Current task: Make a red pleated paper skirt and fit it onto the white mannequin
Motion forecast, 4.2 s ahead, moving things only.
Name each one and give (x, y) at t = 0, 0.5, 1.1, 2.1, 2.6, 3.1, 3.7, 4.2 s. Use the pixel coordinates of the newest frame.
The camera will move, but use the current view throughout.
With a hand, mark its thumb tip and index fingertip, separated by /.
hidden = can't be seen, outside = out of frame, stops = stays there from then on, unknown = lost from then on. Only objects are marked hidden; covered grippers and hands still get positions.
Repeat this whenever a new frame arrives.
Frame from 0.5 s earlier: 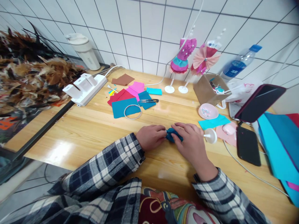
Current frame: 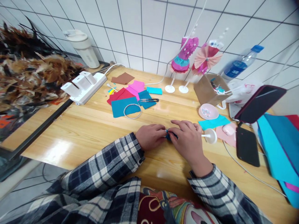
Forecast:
white mannequin with teal pleated skirt: (170, 134) (172, 133) (174, 134) (173, 127) (185, 127) (194, 132) (189, 133) (198, 126)
left hand: (165, 138)/(166, 134) (166, 138)/(167, 132) (166, 138)/(167, 132) (163, 130)/(171, 117) (204, 125)/(184, 99) (211, 143)/(207, 111) (195, 143)/(205, 118) (217, 144)/(201, 102)
right hand: (171, 132)/(169, 132) (171, 135)/(168, 135) (186, 134)/(184, 129) (191, 131)/(186, 130) (192, 133)/(188, 131) (195, 137)/(192, 135) (193, 137)/(190, 135) (192, 137)/(186, 136)

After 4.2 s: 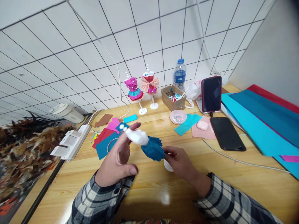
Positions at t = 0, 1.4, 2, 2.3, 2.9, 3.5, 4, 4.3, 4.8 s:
white mannequin with teal pleated skirt: (151, 146) (146, 145) (141, 156) (138, 167) (139, 168) (142, 170) (141, 166) (138, 167) (125, 165)
left hand: (140, 167)/(138, 129) (127, 145)/(133, 131) (129, 153)/(134, 131) (130, 167)/(129, 137) (136, 170)/(120, 148) (141, 171)/(126, 150) (141, 170)/(125, 150) (136, 169)/(123, 149) (119, 169)/(107, 147)
right hand: (159, 155)/(156, 154) (160, 172)/(157, 183) (164, 175)/(162, 193) (160, 181)/(158, 199) (157, 175)/(154, 173) (155, 167)/(153, 166) (154, 179)/(152, 179) (158, 181)/(157, 180) (156, 173)/(151, 165)

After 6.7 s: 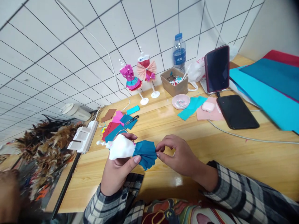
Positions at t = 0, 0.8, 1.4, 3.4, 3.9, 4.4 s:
white mannequin with teal pleated skirt: (142, 152) (143, 155) (145, 156) (143, 141) (145, 141) (148, 143)
left hand: (138, 156)/(128, 136) (141, 159)/(131, 139) (139, 159)/(132, 141) (143, 149)/(127, 139) unknown
right hand: (158, 152)/(157, 153) (158, 156)/(158, 156) (160, 152)/(159, 152) (158, 141)/(156, 140) (158, 149)/(159, 137) (159, 149)/(158, 142)

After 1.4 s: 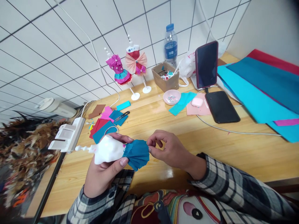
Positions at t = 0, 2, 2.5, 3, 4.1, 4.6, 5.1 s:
white mannequin with teal pleated skirt: (133, 153) (131, 138) (133, 138) (136, 140) (138, 147) (139, 148) (137, 145)
left hand: (127, 156)/(119, 138) (131, 146)/(113, 136) unknown
right hand: (150, 148)/(148, 148) (147, 137)/(145, 137) (147, 145)/(148, 133) (148, 145)/(147, 139) (146, 153)/(144, 145) (147, 147)/(145, 139) (147, 146)/(146, 145)

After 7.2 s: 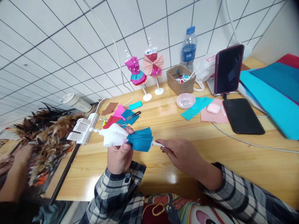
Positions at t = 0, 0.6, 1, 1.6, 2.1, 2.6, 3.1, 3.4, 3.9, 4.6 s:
white mannequin with teal pleated skirt: (137, 140) (131, 138) (129, 145) (130, 142) (129, 146) (165, 115) (159, 103) (163, 103) (159, 103) (159, 102)
large red paper sheet: (112, 121) (112, 121) (112, 121) (112, 121) (112, 121) (112, 121) (112, 121) (111, 120) (100, 119) (151, 136)
left hand: (129, 143)/(125, 130) (123, 133)/(124, 120) (130, 136)/(130, 127) (127, 133)/(132, 122) (128, 135)/(131, 127) (124, 134)/(123, 128) (106, 126)/(105, 123) (107, 122)/(106, 124) (100, 120)/(102, 119) (151, 131)/(151, 126)
right hand: (163, 148)/(155, 143) (153, 163)/(146, 159) (153, 168)/(145, 165) (156, 165)/(146, 163) (154, 164)/(148, 160) (167, 129)/(164, 128) (163, 115)/(162, 115) (164, 115)/(162, 116) (170, 118)/(170, 114) (161, 137)/(158, 134)

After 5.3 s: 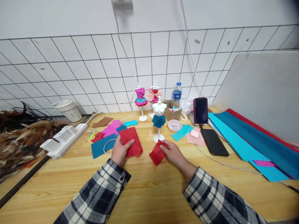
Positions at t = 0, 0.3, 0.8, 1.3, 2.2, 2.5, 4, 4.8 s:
large red paper sheet: (131, 142) (108, 144) (100, 156) (107, 149) stops
red paper strip: (157, 153) (149, 164) (147, 161) (152, 170) (154, 166) (152, 165) (161, 119) (152, 154)
small red paper scrap: (98, 137) (98, 137) (98, 137) (97, 138) (132, 146) (134, 147) (135, 140) hidden
left hand: (136, 140)/(130, 134) (114, 137)/(113, 134) (111, 146)/(109, 141) (97, 138)/(95, 139) (126, 148)/(130, 141) (138, 166)/(140, 143) (150, 114)/(149, 116) (140, 148)/(146, 147)
right hand: (160, 146)/(157, 145) (150, 154)/(145, 154) (153, 159)/(146, 151) (163, 158)/(156, 154) (159, 174)/(155, 163) (157, 168)/(157, 168) (167, 116)/(166, 115) (164, 160)/(160, 162)

